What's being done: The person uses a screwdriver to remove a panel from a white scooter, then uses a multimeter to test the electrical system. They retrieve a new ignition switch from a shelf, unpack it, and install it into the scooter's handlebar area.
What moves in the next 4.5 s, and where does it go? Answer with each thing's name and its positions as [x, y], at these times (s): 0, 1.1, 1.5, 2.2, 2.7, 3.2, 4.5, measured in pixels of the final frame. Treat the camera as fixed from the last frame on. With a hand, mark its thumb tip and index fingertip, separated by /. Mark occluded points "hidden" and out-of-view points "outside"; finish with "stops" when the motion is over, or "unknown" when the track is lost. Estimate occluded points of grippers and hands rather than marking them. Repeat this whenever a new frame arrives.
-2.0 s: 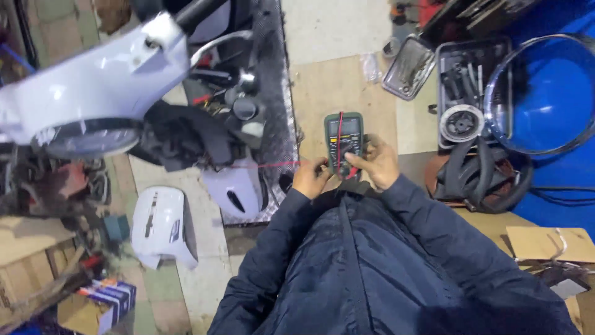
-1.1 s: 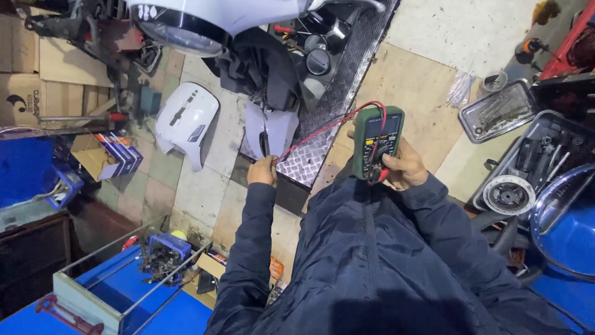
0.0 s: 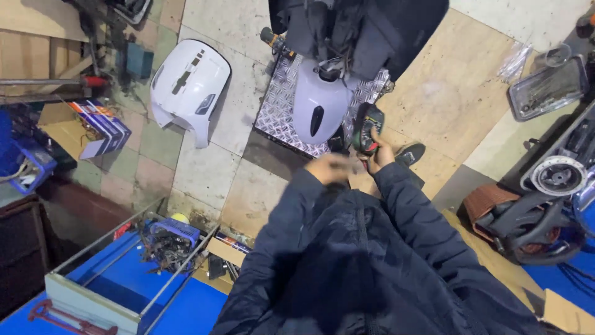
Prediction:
green multimeter with test leads: [368, 129] [399, 156] [474, 186] outside outside outside hidden
left hand: [357, 170]/[356, 163] [352, 122]/[343, 95] [497, 145]/[509, 125] outside outside outside [267, 292]/[268, 287]
right hand: [372, 126]/[360, 134] [388, 164]/[397, 153] [473, 199]/[481, 185] outside outside outside [281, 262]/[281, 246]

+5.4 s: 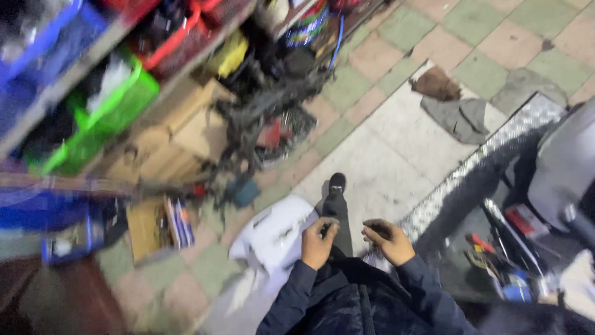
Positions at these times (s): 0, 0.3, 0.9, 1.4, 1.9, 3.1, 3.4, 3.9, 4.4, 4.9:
left hand: [336, 221]/[338, 221] [360, 103]/[360, 104] outside outside outside outside outside outside outside outside
right hand: [360, 228]/[363, 224] [390, 113]/[393, 115] outside outside outside outside outside outside outside outside

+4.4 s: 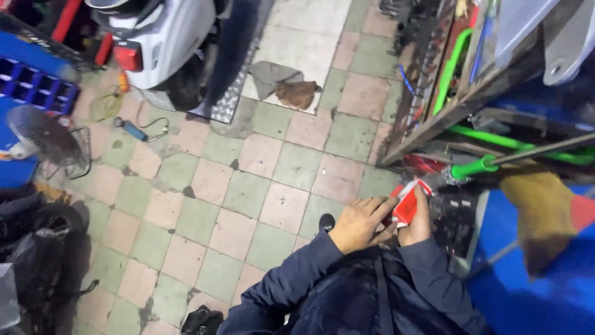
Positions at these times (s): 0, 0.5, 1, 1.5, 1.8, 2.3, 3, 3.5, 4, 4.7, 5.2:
red and white cardboard box: [409, 202] [294, 166] [235, 41] outside outside stops
left hand: [394, 227]/[395, 199] [282, 170]/[272, 155] [220, 36]/[217, 43] outside outside outside outside outside outside outside outside
right hand: [412, 185]/[405, 185] [303, 152]/[307, 159] [245, 42]/[250, 48] outside outside outside outside outside outside outside outside

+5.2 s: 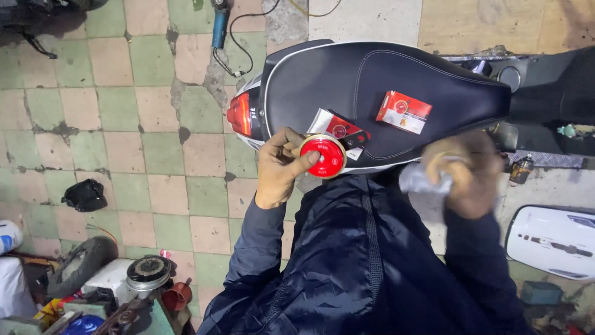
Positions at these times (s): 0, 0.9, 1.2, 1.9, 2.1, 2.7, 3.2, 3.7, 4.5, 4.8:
round red and black horn with bracket: [323, 156] [351, 168] [349, 168] [366, 171] [379, 185] [530, 297] outside outside outside outside
clear plastic bag: [425, 178] [385, 216] [383, 217] [394, 225] [406, 240] [514, 313] outside outside outside outside
left hand: [318, 157]/[305, 149] [335, 167]/[336, 161] [334, 168]/[334, 163] [359, 173]/[357, 164] [375, 186]/[377, 172] [565, 318]/[558, 295] outside outside outside outside
right hand: [442, 162]/[443, 153] [371, 206]/[370, 175] [369, 207]/[369, 175] [390, 209]/[390, 179] [416, 208]/[404, 182] [532, 297]/[534, 275] outside outside outside outside

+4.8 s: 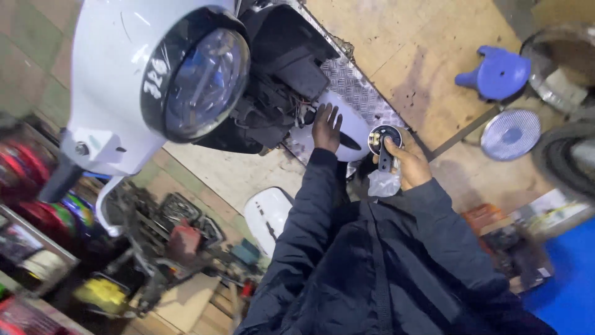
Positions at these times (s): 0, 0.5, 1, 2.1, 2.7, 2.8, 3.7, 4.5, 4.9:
round red and black horn with bracket: [385, 141] [366, 88] [362, 89] [366, 94] [353, 93] [353, 93] [361, 99] [357, 98] [356, 98]
clear plastic bag: [384, 183] [384, 121] [384, 120] [380, 128] [367, 127] [367, 127] [375, 132] [372, 130] [371, 129]
left hand: [329, 107]/[326, 103] [339, 95]/[340, 96] [341, 97]/[340, 100] [325, 105]/[327, 106] [331, 104]/[334, 103] [331, 104]/[334, 104] [329, 92]/[331, 94] [335, 105]/[338, 101] [334, 107]/[337, 102]
right hand: [381, 136]/[385, 124] [360, 88]/[368, 80] [358, 87]/[362, 76] [361, 94]/[367, 85] [344, 96]/[354, 89] [343, 97]/[354, 89] [352, 103]/[358, 91] [347, 102]/[354, 92] [347, 102]/[353, 92]

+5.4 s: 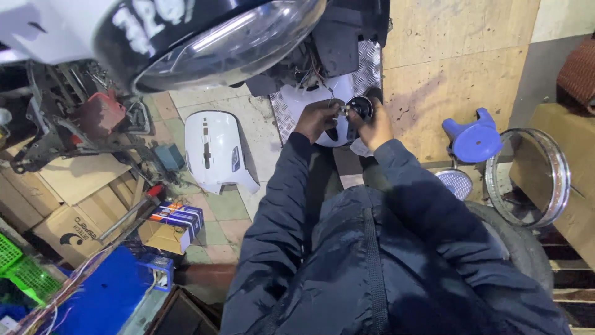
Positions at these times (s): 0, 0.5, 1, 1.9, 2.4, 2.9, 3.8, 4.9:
round red and black horn with bracket: [359, 110] [359, 97] [349, 92] [347, 88] [343, 93] [344, 91] [347, 83] [355, 100]
clear plastic bag: [360, 147] [367, 137] hidden hidden hidden hidden hidden [379, 132]
left hand: [339, 105]/[337, 102] [340, 85]/[344, 94] [325, 84]/[339, 92] [325, 83]/[335, 85] [323, 95]/[333, 103] [317, 91]/[329, 105] [324, 78]/[332, 94] [338, 89]/[338, 94]
right hand: [347, 109]/[363, 100] [347, 101]/[363, 89] outside outside outside outside outside [350, 92]/[359, 89]

